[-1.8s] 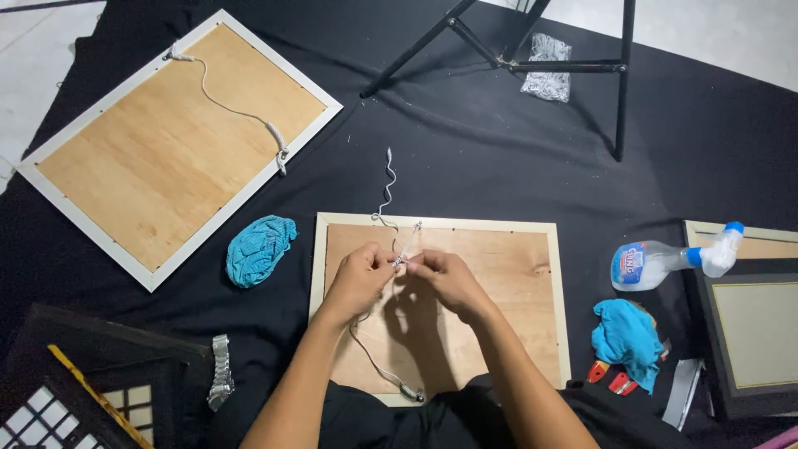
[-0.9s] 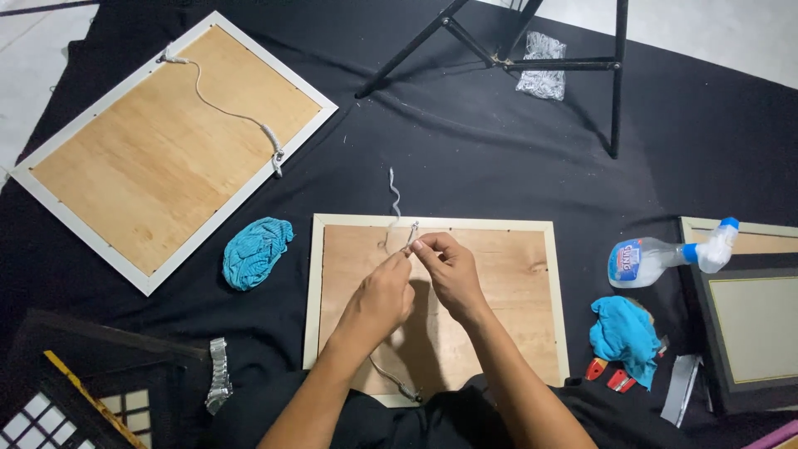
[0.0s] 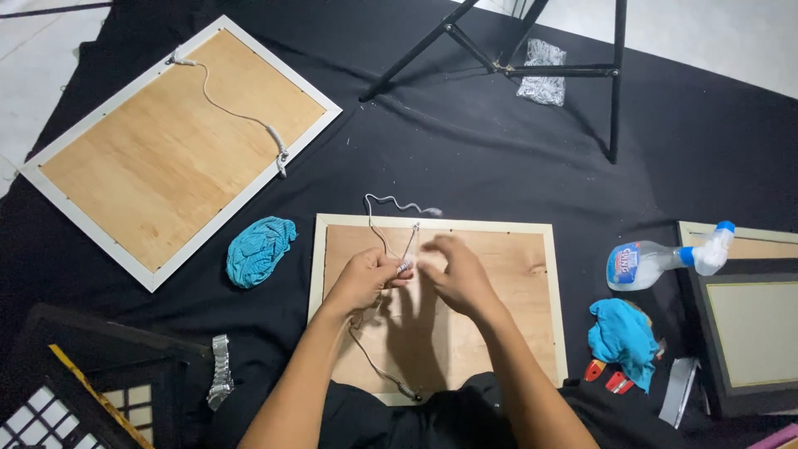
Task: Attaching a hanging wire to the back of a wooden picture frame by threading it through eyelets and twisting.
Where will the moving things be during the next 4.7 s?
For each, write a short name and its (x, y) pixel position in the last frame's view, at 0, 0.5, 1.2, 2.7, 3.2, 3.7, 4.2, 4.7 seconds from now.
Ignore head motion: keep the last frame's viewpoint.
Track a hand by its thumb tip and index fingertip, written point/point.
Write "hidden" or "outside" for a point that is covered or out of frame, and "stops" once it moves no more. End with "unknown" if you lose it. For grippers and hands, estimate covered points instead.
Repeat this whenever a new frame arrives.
left hand: (395, 276)/(392, 276) (392, 274)/(389, 276) (394, 270)/(407, 258) (397, 279)/(391, 279) stops
right hand: (422, 269)/(424, 251) (398, 273)/(395, 271) (428, 233)/(414, 237) (426, 267)/(421, 257) (416, 263)/(412, 269) (419, 247)/(410, 250) (417, 249)/(408, 255) (417, 246)/(407, 255)

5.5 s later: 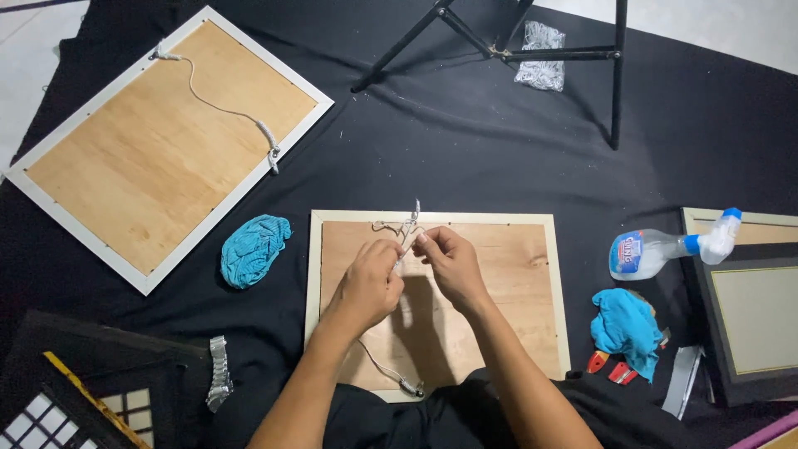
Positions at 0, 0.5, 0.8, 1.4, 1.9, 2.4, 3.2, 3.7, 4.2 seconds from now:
left hand: (389, 276)/(398, 273) (392, 281)/(394, 282) (397, 280)/(389, 286) (401, 271)/(387, 278) (388, 277)/(379, 283) (386, 272)/(392, 265) (390, 279)/(398, 265) (402, 286)/(410, 280) (400, 285)/(394, 289)
right hand: (421, 236)/(415, 243) (416, 239)/(412, 213) (421, 246)/(410, 209) (403, 267)/(397, 257) (416, 259)/(410, 262) (455, 233)/(447, 242) (447, 224)/(440, 222) (429, 226)/(422, 221) (426, 247)/(401, 218)

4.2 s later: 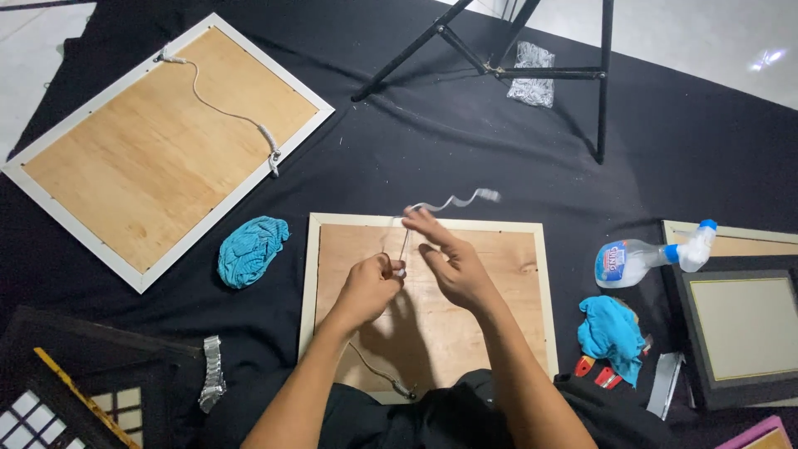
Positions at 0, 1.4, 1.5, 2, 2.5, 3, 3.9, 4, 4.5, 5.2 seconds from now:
left hand: (397, 285)/(391, 289) (389, 285)/(396, 277) (387, 285)/(395, 277) (397, 285)/(402, 280) (393, 286)/(399, 268) (398, 281)/(391, 287) (388, 281)/(385, 286) stops
right hand: (424, 247)/(401, 219) (414, 253)/(411, 264) (422, 247)/(421, 260) (455, 224)/(449, 232) (451, 222)/(445, 240) (414, 248)/(410, 209) (398, 258)/(396, 260) (399, 256)/(398, 258) (397, 253)/(402, 258) (406, 259)/(405, 260)

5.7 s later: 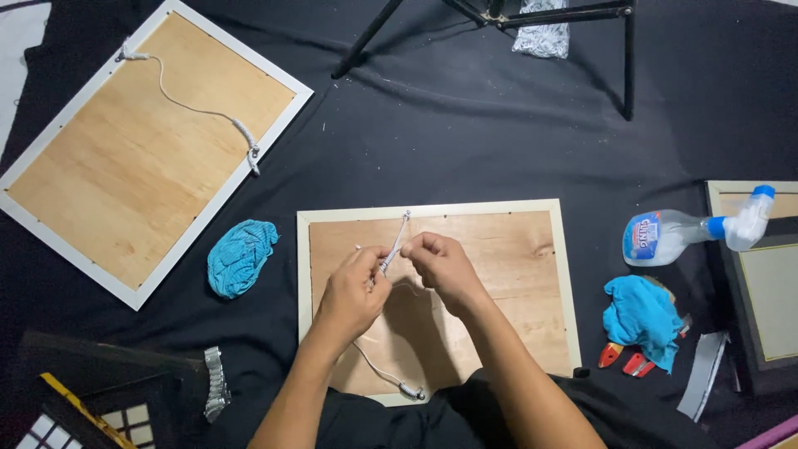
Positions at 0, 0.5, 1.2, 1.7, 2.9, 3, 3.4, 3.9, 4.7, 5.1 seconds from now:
left hand: (377, 280)/(378, 284) (388, 288)/(391, 286) (385, 290)/(380, 295) (391, 290)/(378, 297) (390, 292)/(390, 290) (389, 290)/(390, 285) (382, 289)/(388, 285) (390, 288)/(379, 296) (380, 284)/(375, 288) (384, 291)/(379, 296)
right hand: (404, 250)/(405, 256) (413, 231)/(408, 239) (405, 240)/(399, 239) (421, 257)/(417, 255) (404, 242)/(402, 253) (404, 241)/(402, 252) (400, 244)/(400, 255) (405, 239)/(405, 241) (397, 267)/(396, 266) (403, 261)/(403, 272)

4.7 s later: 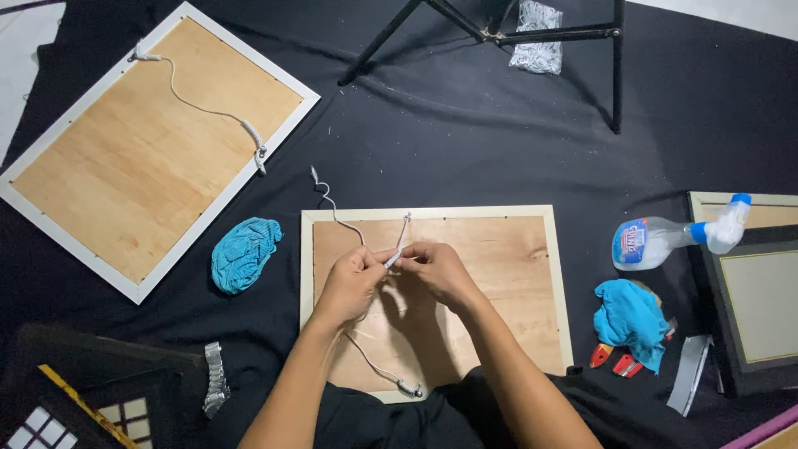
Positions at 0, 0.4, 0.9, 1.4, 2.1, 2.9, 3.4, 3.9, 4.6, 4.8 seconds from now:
left hand: (383, 279)/(378, 283) (387, 285)/(381, 291) (391, 289)/(394, 284) (384, 284)/(396, 271) (384, 285)/(390, 272) (386, 286)/(378, 291) (392, 283)/(385, 290) (395, 276)/(382, 276) (388, 282)/(381, 288) (387, 286)/(377, 291)
right hand: (399, 264)/(397, 264) (404, 259)/(404, 269) (417, 238)/(411, 247) (415, 231)/(413, 244) (413, 234)/(410, 240) (412, 231)/(408, 232) (412, 236)/(411, 231) (417, 260)/(413, 244) (402, 258)/(397, 262) (406, 260)/(402, 265)

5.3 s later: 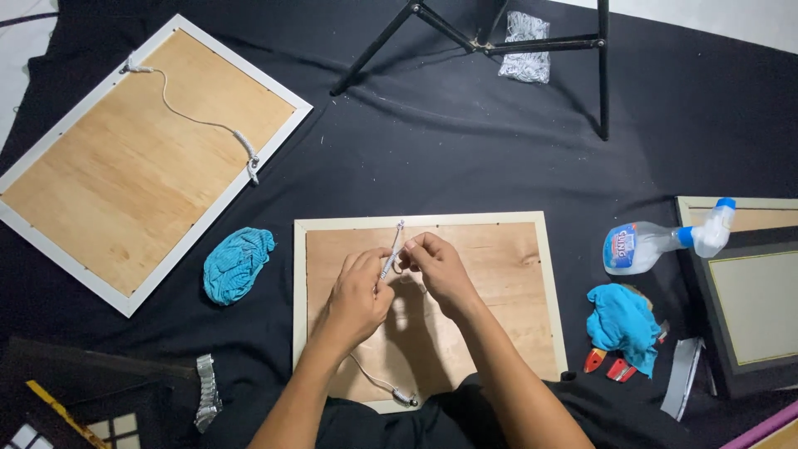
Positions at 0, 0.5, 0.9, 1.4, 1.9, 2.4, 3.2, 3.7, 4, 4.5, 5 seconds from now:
left hand: (379, 285)/(379, 287) (386, 293)/(386, 294) (382, 289)/(383, 286) (388, 286)/(382, 294) (384, 286)/(378, 292) (380, 286)/(375, 293) (389, 291)/(395, 284) (386, 296)/(382, 295) (390, 291)/(381, 296) (386, 287)/(378, 293) (380, 280)/(367, 281)
right hand: (408, 242)/(403, 253) (397, 239)/(394, 251) (398, 240)/(400, 253) (407, 236)/(407, 241) (401, 266)/(402, 252) (398, 263)/(396, 268) (410, 232)/(409, 249) (409, 236)/(407, 245) (401, 240)/(402, 240) (402, 270)/(403, 254) (396, 260)/(396, 259)

